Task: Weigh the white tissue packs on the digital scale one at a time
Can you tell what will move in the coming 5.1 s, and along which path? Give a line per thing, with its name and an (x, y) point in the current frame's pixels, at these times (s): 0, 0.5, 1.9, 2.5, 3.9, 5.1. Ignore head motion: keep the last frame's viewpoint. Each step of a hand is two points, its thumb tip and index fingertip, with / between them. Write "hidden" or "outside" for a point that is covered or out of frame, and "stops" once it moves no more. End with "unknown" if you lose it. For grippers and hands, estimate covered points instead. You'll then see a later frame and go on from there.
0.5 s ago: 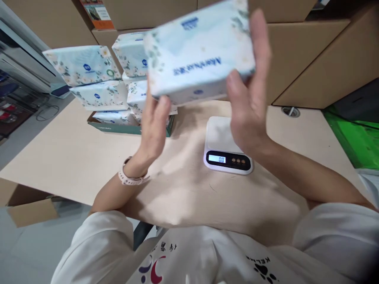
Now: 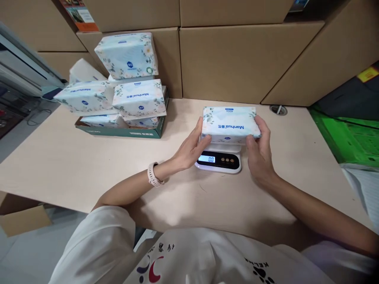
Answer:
white floral tissue pack: (230, 126) (228, 128) (227, 128) (227, 128) hidden (321, 123)
white floral tissue pack: (139, 98) (139, 98) (139, 98) (139, 98) (139, 98) (187, 95)
left hand: (212, 136)/(207, 111) (203, 133)/(198, 115) (186, 126)/(191, 122) (192, 128)/(194, 125) (201, 143)/(207, 126) unknown
right hand: (244, 137)/(250, 115) (259, 136)/(256, 118) (267, 130)/(251, 125) (265, 130)/(249, 126) unknown

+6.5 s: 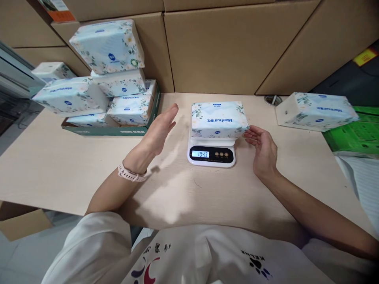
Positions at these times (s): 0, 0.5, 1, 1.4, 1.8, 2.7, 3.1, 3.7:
white floral tissue pack: (316, 111) (316, 111) (316, 111) (316, 111) (316, 111) (316, 111) (316, 111) (323, 107)
white floral tissue pack: (219, 120) (219, 120) (219, 120) (219, 120) (219, 120) (277, 105) (271, 102) (264, 99)
right hand: (262, 130)/(248, 127) (262, 129)/(246, 127) (264, 130)/(244, 124) (260, 133)/(246, 121) (258, 133)/(245, 120) (300, 117)/(286, 114) unknown

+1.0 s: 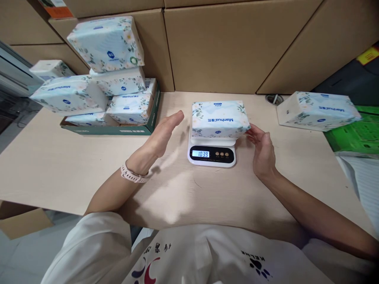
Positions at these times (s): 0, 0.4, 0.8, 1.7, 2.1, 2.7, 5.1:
white floral tissue pack: (317, 111) (317, 111) (317, 111) (317, 111) (317, 111) (325, 106) (314, 108)
white floral tissue pack: (220, 119) (220, 119) (220, 119) (279, 104) (272, 101) (265, 98) (263, 101)
white floral tissue pack: (107, 44) (107, 44) (107, 44) (107, 44) (107, 44) (107, 44) (217, 117)
right hand: (265, 130)/(244, 124) (261, 133)/(246, 120) (259, 133)/(246, 120) (302, 116)/(288, 113) unknown

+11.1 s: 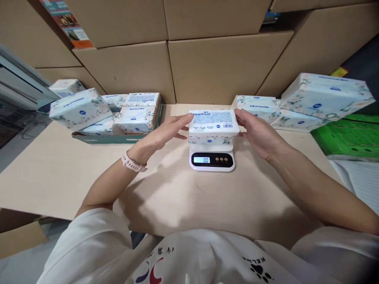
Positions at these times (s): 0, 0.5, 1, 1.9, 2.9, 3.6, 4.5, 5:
left hand: (198, 115)/(200, 121) (174, 137)/(176, 135) (173, 134)/(175, 133) (173, 135)/(174, 134) (171, 137)/(171, 134) (172, 137)/(171, 134) (171, 139)/(169, 136) (166, 132)/(165, 132)
right hand: (233, 106)/(225, 118) (255, 136)/(245, 134) (256, 137)/(245, 131) (260, 135)/(246, 133) (261, 134)/(246, 133) (262, 136)/(249, 134) (271, 144)/(255, 135) (255, 142)/(238, 135)

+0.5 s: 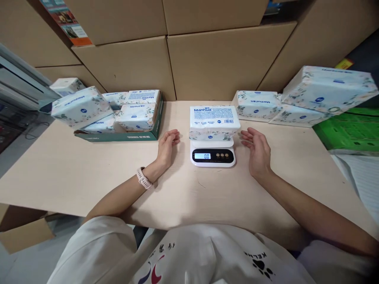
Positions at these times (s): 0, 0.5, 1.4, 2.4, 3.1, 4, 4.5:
left hand: (175, 134)/(176, 133) (174, 131)/(176, 130) (173, 132)/(174, 131) (172, 134)/(171, 131) (173, 134)/(171, 132) (172, 136)/(170, 133) (166, 129)/(166, 130)
right hand: (255, 131)/(246, 130) (257, 132)/(245, 127) (261, 130)/(247, 128) (261, 129)/(247, 128) (263, 131)/(250, 130) (272, 139)/(256, 131) (255, 137)/(239, 131)

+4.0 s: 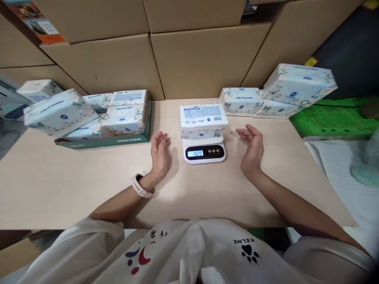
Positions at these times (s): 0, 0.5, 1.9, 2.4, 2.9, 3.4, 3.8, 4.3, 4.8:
white floral tissue pack: (203, 121) (203, 121) (203, 121) (203, 121) (212, 129) (252, 83) stops
white digital scale: (204, 143) (204, 143) (204, 143) (204, 154) stops
left hand: (165, 136)/(163, 133) (159, 130)/(158, 130) (180, 135)/(190, 124) (175, 150)/(183, 130) unknown
right hand: (258, 132)/(244, 125) (243, 131)/(228, 126) (230, 132)/(216, 120) (232, 145)/(218, 131) (233, 144)/(220, 130) (257, 92)/(266, 83) (261, 94)/(284, 75) (143, 100)/(143, 103) (125, 115)/(136, 111)

